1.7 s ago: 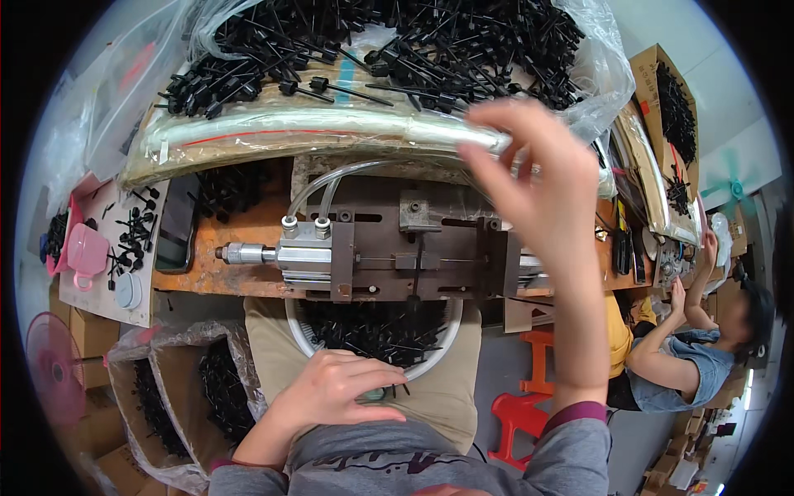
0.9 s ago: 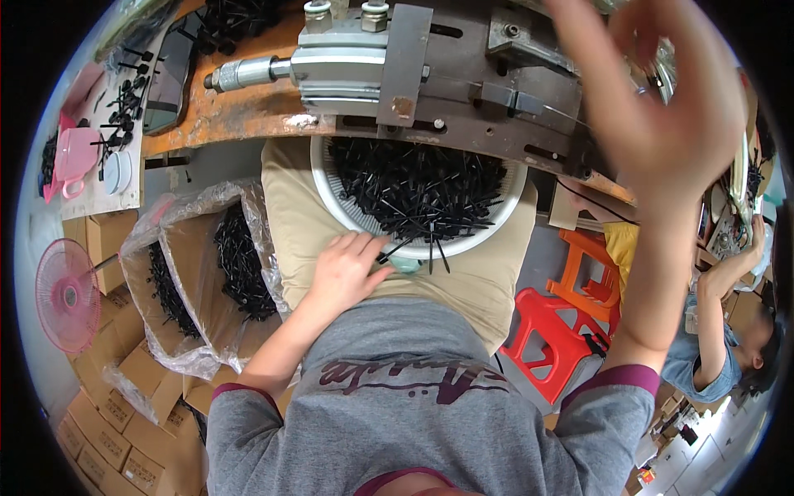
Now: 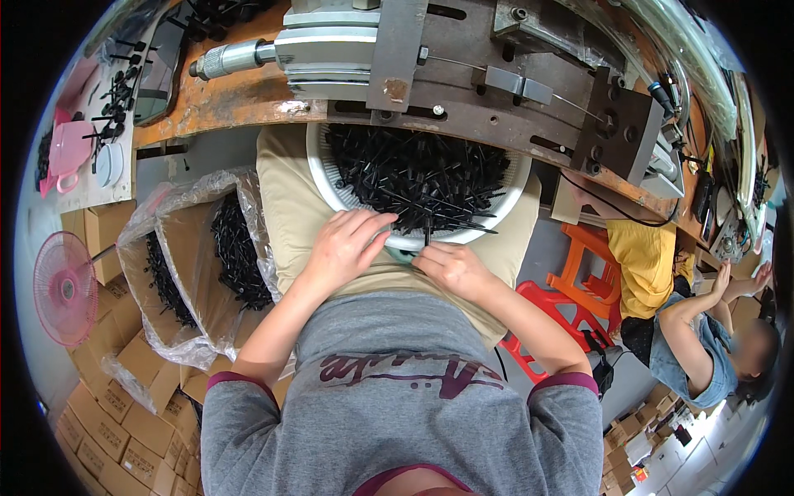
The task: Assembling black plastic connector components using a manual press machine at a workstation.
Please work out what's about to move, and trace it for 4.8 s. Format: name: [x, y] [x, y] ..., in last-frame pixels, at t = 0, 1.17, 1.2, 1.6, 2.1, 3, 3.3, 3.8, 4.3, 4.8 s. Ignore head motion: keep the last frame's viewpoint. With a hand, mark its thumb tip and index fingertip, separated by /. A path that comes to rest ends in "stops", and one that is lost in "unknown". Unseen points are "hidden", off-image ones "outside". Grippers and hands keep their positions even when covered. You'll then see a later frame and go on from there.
bunch of black plastic connectors: hidden hidden hidden hidden hidden hidden [655, 93] [676, 170] [658, 207] [627, 194]
black plastic stem connector: hidden hidden hidden hidden hidden hidden [553, 76] [510, 109] [520, 76] [524, 105]
left hand: [385, 235]/[392, 218] [406, 178]/[409, 161] [398, 175]/[402, 159] [403, 221]/[422, 211] [401, 233]/[423, 219] [455, 246]/[488, 227] [504, 181]/[575, 135] [483, 210]/[494, 169] [492, 171]/[498, 143] [519, 281]/[556, 199]
right hand: [428, 272]/[420, 262] [563, 190]/[585, 173] [601, 171]/[630, 155] unknown

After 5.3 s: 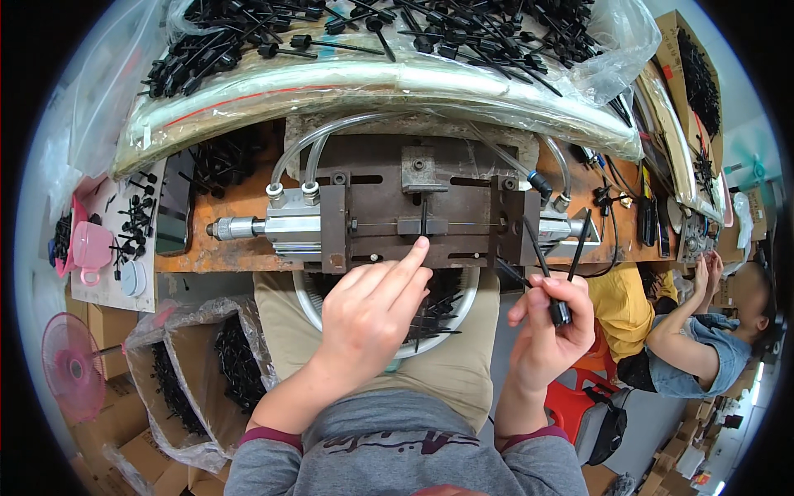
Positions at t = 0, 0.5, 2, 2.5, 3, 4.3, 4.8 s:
bunch of black plastic connectors: [553, 291] [522, 304] [476, 329] [509, 310] [516, 309] hidden hidden
left hand: [420, 295]/[424, 275] [427, 293]/[427, 266] [453, 345]/[455, 308] [417, 304]/[426, 280] [423, 290]/[426, 267] [396, 358]/[409, 320] [400, 364]/[416, 334]
right hand: [526, 292]/[542, 284] [508, 304]/[512, 290] [455, 321]/[462, 306] [475, 324]/[502, 270] [480, 335]/[530, 291] [469, 168]/[482, 131] [456, 46]/[444, 4]

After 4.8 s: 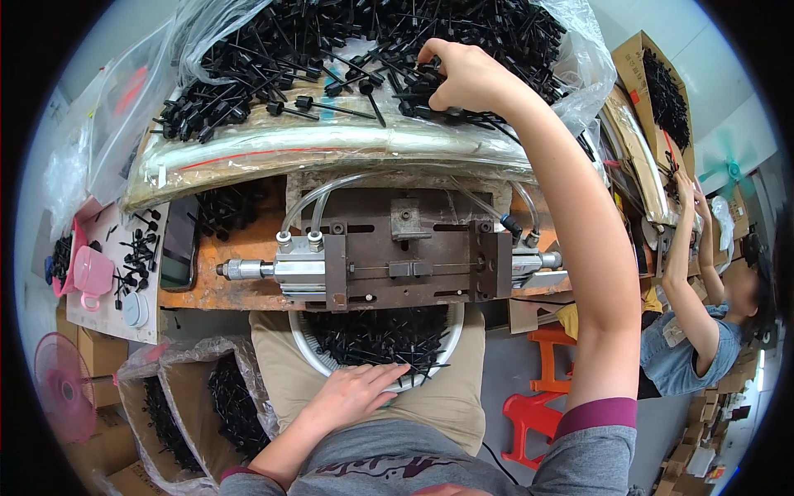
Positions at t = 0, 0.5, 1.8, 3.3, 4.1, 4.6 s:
bunch of black plastic connectors: [428, 77] [506, 25] [494, 299] [524, 335] [482, 341] [504, 340]
black plastic stem connector: hidden hidden hidden hidden [414, 277] [410, 260]
left hand: [394, 396]/[407, 367] [393, 395]/[407, 369] [383, 349]/[389, 326] [411, 326]/[413, 303] [412, 339]/[416, 315] [407, 326]/[411, 304]
right hand: [436, 103]/[426, 62] [475, 28]/[477, 19] [511, 276]/[496, 262] [482, 331]/[515, 309] [445, 339]/[466, 302] [482, 334]/[488, 295]

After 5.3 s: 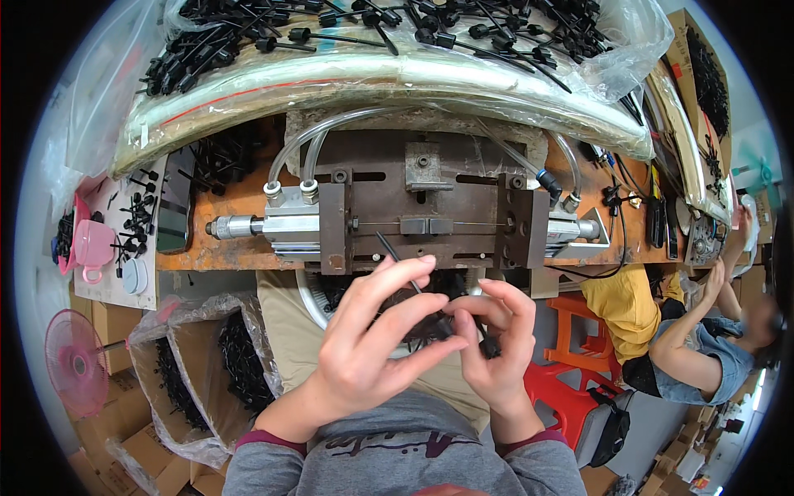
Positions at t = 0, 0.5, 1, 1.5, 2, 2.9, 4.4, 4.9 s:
bunch of black plastic connectors: [484, 337] [525, 317] [506, 308] [507, 284] [514, 288] [539, 309] hidden hidden
black plastic stem connector: [409, 275] [428, 224] [426, 217] hidden hidden hidden hidden hidden
black plastic stem connector: hidden hidden hidden [467, 307] [471, 318] [423, 247] hidden hidden
left hand: [447, 341]/[438, 293] [425, 293]/[430, 268] [427, 289]/[429, 267] [443, 373]/[457, 349] [439, 378]/[445, 358] [420, 325]/[420, 300] [417, 378]/[411, 343] [406, 376]/[396, 356]
right hand: [455, 320]/[480, 283] [503, 314]/[507, 296] [490, 308]/[483, 296] [490, 295]/[462, 282] [488, 299]/[471, 301] [525, 302]/[493, 276] [427, 287]/[430, 273] [496, 158]/[516, 134]

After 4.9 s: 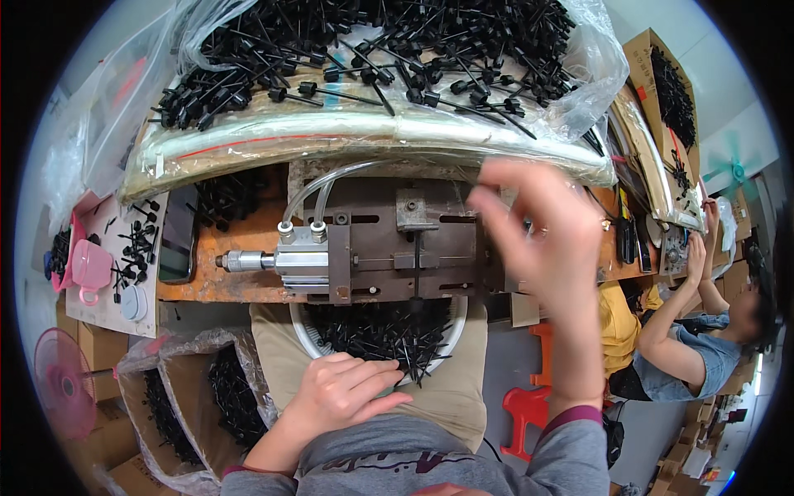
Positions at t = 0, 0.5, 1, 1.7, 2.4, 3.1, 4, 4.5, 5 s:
bunch of black plastic connectors: hidden hidden [470, 88] [459, 88] [514, 14] [512, 291] [534, 306] [511, 311] [549, 302]
black plastic stem connector: hidden hidden hidden hidden hidden [431, 318] [421, 252] [423, 260] hidden
left hand: [404, 397]/[394, 379] [400, 401]/[390, 385] [399, 399]/[390, 384] [398, 398]/[388, 383] [397, 416]/[391, 376] [418, 349]/[423, 283] [418, 319]/[422, 299] [440, 345]/[447, 310] [429, 373]/[431, 349]
right hand: [480, 201]/[496, 181] [495, 102]/[460, 45] [498, 101]/[465, 60] [484, 104]/[467, 77] [480, 34]/[481, 29] [458, 307]/[465, 284] [530, 307]/[532, 291] [514, 302]/[507, 294] [540, 300]/[540, 288]

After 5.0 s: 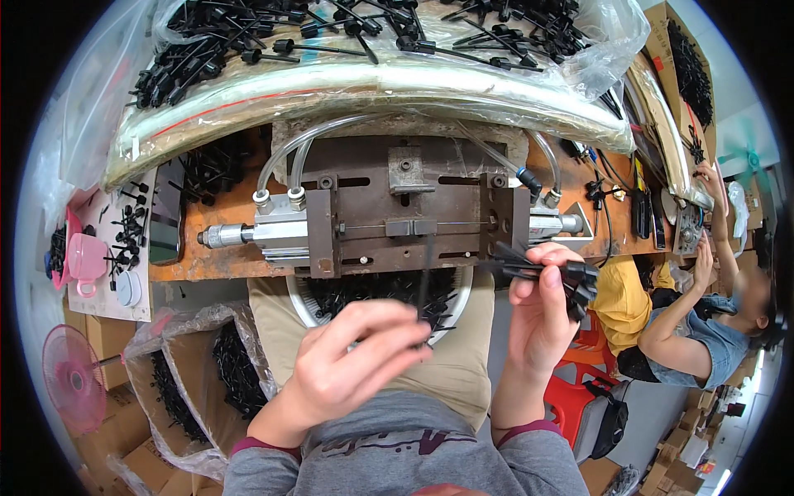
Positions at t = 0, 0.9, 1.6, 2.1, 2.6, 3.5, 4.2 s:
bunch of black plastic connectors: [556, 275] [481, 334] [518, 331] [474, 331] [496, 321] [493, 326] [491, 329]
black plastic stem connector: [424, 279] [412, 242] hidden hidden hidden hidden hidden
black plastic stem connector: hidden hidden [412, 220] [412, 241] hidden hidden hidden
black plastic stem connector: hidden hidden hidden hidden hidden [428, 265] [413, 236]
left hand: [421, 352]/[421, 327] [454, 359]/[453, 326] [413, 291]/[416, 269] [453, 366]/[457, 332] [412, 303]/[417, 276] [423, 341]/[437, 313] [432, 319]/[432, 283]
right hand: [545, 274]/[545, 259] [459, 331]/[462, 300] [486, 314]/[501, 296] [453, 320]/[459, 300] [472, 296]/[480, 287] [479, 301]/[475, 284] [464, 308]/[482, 298]

